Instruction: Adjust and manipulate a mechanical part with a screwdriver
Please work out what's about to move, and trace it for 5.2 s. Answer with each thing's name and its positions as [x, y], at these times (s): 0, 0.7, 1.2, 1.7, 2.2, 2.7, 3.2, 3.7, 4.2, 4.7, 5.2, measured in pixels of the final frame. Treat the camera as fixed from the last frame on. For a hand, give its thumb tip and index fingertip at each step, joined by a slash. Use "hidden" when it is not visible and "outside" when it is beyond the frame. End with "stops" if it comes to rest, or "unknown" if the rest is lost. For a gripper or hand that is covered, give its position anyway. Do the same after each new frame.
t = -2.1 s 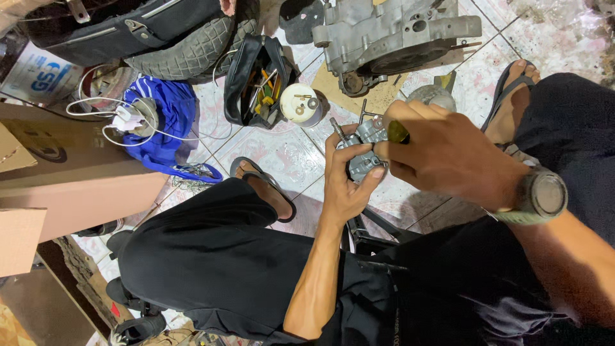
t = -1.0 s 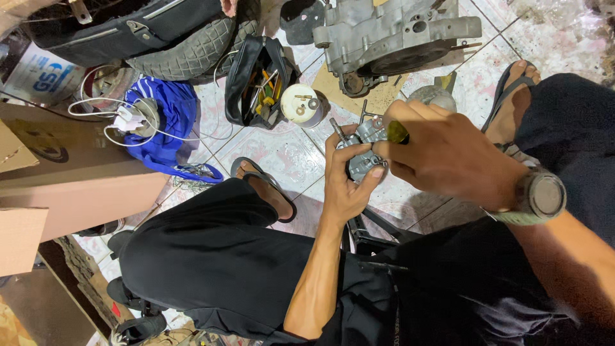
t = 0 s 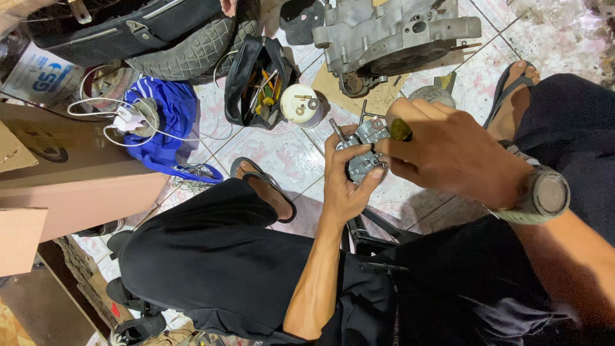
gray metal carburetor body: [363, 152] [363, 152] [364, 152] [364, 152] [364, 153] [363, 152] [362, 153] [300, 159] [254, 173] [273, 164] [291, 165]
yellow and black screwdriver: [399, 132] [398, 132] [396, 135] [400, 132] [397, 135] [394, 138] [391, 141] [360, 103] [342, 107] [323, 111] [320, 138]
left hand: [377, 168]/[366, 147] [377, 168]/[366, 147] [378, 167]/[366, 147] [378, 169]/[368, 147] [379, 169]/[368, 146] [378, 168]/[368, 147] [378, 167]/[367, 145] [311, 167]/[294, 155] [262, 176]/[248, 171] [291, 170]/[272, 161] [310, 176]/[293, 162]
right hand: [384, 156]/[396, 146] [384, 158]/[396, 148] [384, 155]/[395, 148] [384, 157]/[394, 145] [387, 159]/[395, 148] [378, 149]/[400, 141] [397, 157]/[389, 147] [347, 130]/[346, 121] [306, 113]/[306, 108] [306, 117]/[299, 112] [321, 167]/[311, 164]

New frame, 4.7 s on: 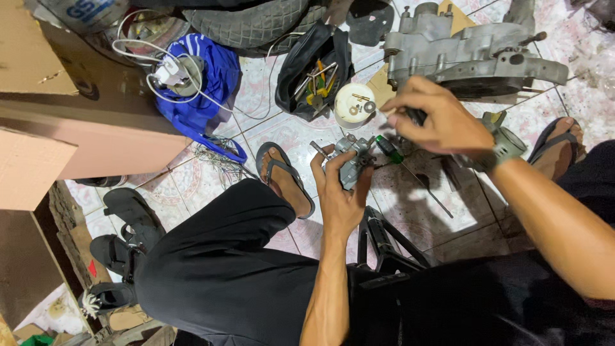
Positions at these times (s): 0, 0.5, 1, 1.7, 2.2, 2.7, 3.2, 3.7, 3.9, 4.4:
gray metal carburetor body: [351, 159] [371, 164] stops
yellow and black screwdriver: [415, 117] [402, 143] stops
left hand: [370, 169]/[351, 155] [387, 180]/[374, 162] [392, 184]/[380, 164] [397, 184]/[384, 164] [400, 185]/[389, 164] [398, 184]/[387, 163] [398, 183]/[385, 163] stops
right hand: [395, 119]/[386, 112] [396, 174]/[383, 168] [401, 178]/[388, 167] [404, 178]/[391, 166] [407, 175]/[389, 160] [404, 178]/[392, 164] [409, 170]/[390, 162] [407, 176]/[396, 167] [408, 173]/[396, 166] [402, 174]/[390, 164]

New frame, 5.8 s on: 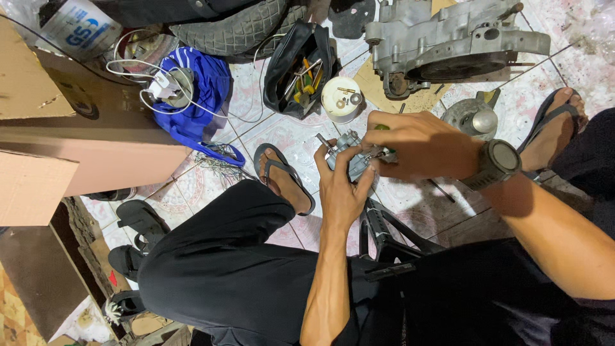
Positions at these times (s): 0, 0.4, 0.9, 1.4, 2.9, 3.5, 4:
gray metal carburetor body: [350, 155] [350, 154] [348, 154] [348, 154] [343, 154] [326, 150] [341, 153]
yellow and black screwdriver: [381, 131] [381, 129] [382, 131] [384, 130] [387, 109] [390, 122] [392, 138]
left hand: [373, 165]/[359, 147] [373, 165]/[359, 146] [373, 165]/[358, 147] [373, 166]/[358, 147] [364, 162]/[347, 147] [339, 152]/[324, 141] [354, 163]/[336, 143]
right hand: [382, 161]/[368, 151] [381, 161]/[365, 147] [382, 160]/[364, 150] [386, 158]/[366, 147] [374, 118]/[372, 114] [355, 94]/[350, 93] [365, 160]/[350, 139]

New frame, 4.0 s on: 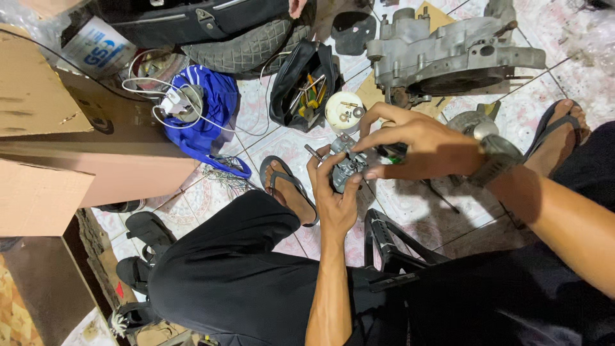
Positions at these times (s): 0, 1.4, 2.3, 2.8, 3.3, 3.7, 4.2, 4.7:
gray metal carburetor body: [345, 164] [360, 178] [362, 174] [365, 176] [376, 178] [370, 170] [321, 164] [308, 164]
yellow and black screwdriver: [394, 149] [426, 181] [430, 182] [428, 191] [445, 195] [453, 181] [433, 155] [395, 121]
small metal carburetor cover with plunger: [354, 164] [374, 179] [376, 175] [377, 177] [398, 160] [411, 135] [403, 110] [364, 109]
left hand: [358, 174]/[340, 155] [379, 190]/[360, 166] [379, 185]/[365, 164] [376, 186]/[368, 163] [373, 190]/[375, 167] [374, 189]/[367, 160] [309, 164]/[306, 156] [291, 162]/[289, 156]
right hand: [368, 170]/[354, 151] [388, 185]/[380, 182] [388, 178]/[387, 174] [393, 188]/[392, 181] [416, 156]/[411, 151] [425, 132]/[437, 136] [415, 114]/[420, 116] [378, 111]/[377, 107]

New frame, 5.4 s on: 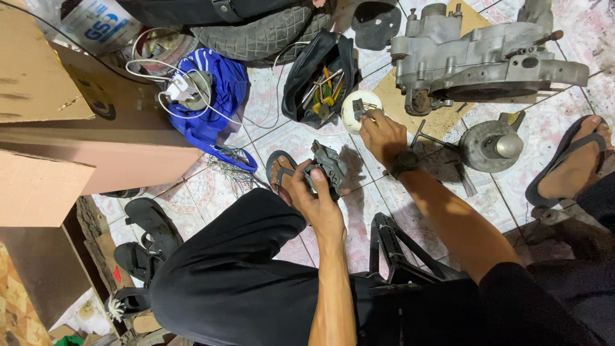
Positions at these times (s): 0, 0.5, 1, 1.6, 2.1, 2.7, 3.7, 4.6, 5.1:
gray metal carburetor body: [328, 168] [327, 170] [334, 171] [410, 208] [445, 213] [463, 204] [415, 172] [349, 155] [351, 155]
yellow and black screwdriver: hidden hidden hidden [589, 156] [548, 204] [504, 206] [611, 149] [467, 213] [463, 212]
left hand: [314, 170]/[308, 162] [314, 173]/[307, 163] [350, 177]/[308, 159] [428, 240]/[364, 163] [462, 252]/[425, 170] [483, 260]/[435, 150] [383, 155]/[427, 149] [316, 155]/[355, 134] [319, 155]/[354, 134]
right hand: [365, 119]/[366, 127] [363, 134]/[364, 129] [385, 132]/[387, 122] [595, 137]/outside [514, 213]/[513, 161] [481, 234]/[477, 180] [613, 138]/outside [497, 219]/[471, 202] [490, 217]/[466, 201]

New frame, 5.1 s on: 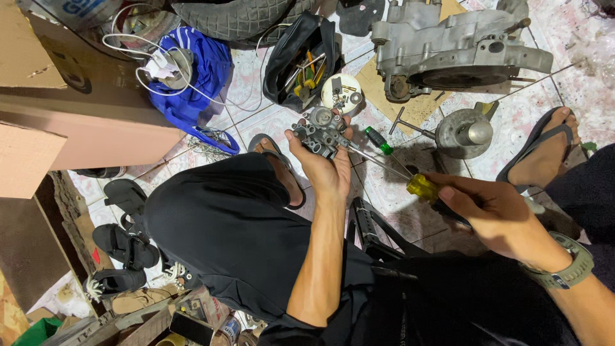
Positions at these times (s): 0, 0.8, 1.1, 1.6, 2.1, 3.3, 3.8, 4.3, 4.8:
gray metal carburetor body: [321, 133] [317, 135] [317, 135] [322, 134] [323, 135] [324, 133] [328, 133] [332, 133] [335, 134]
yellow and black screwdriver: [422, 187] [420, 194] [422, 187] [430, 177] [430, 178] [433, 173] [435, 174] [438, 176] [441, 174]
left hand: [289, 132]/[324, 113] [288, 138]/[316, 118] [287, 138]/[313, 115] [292, 140]/[316, 117] [293, 141]/[323, 117] [293, 139]/[327, 114] [297, 138]/[328, 114] [304, 138]/[321, 119] [305, 136]/[326, 116]
right hand: [444, 191]/[425, 178] [433, 210]/[423, 185] [430, 206]/[426, 174] [437, 198]/[441, 158] [438, 198]/[442, 177] [439, 192]/[442, 167] [436, 192]/[445, 162] [435, 193]/[443, 162] [440, 187]/[451, 165]

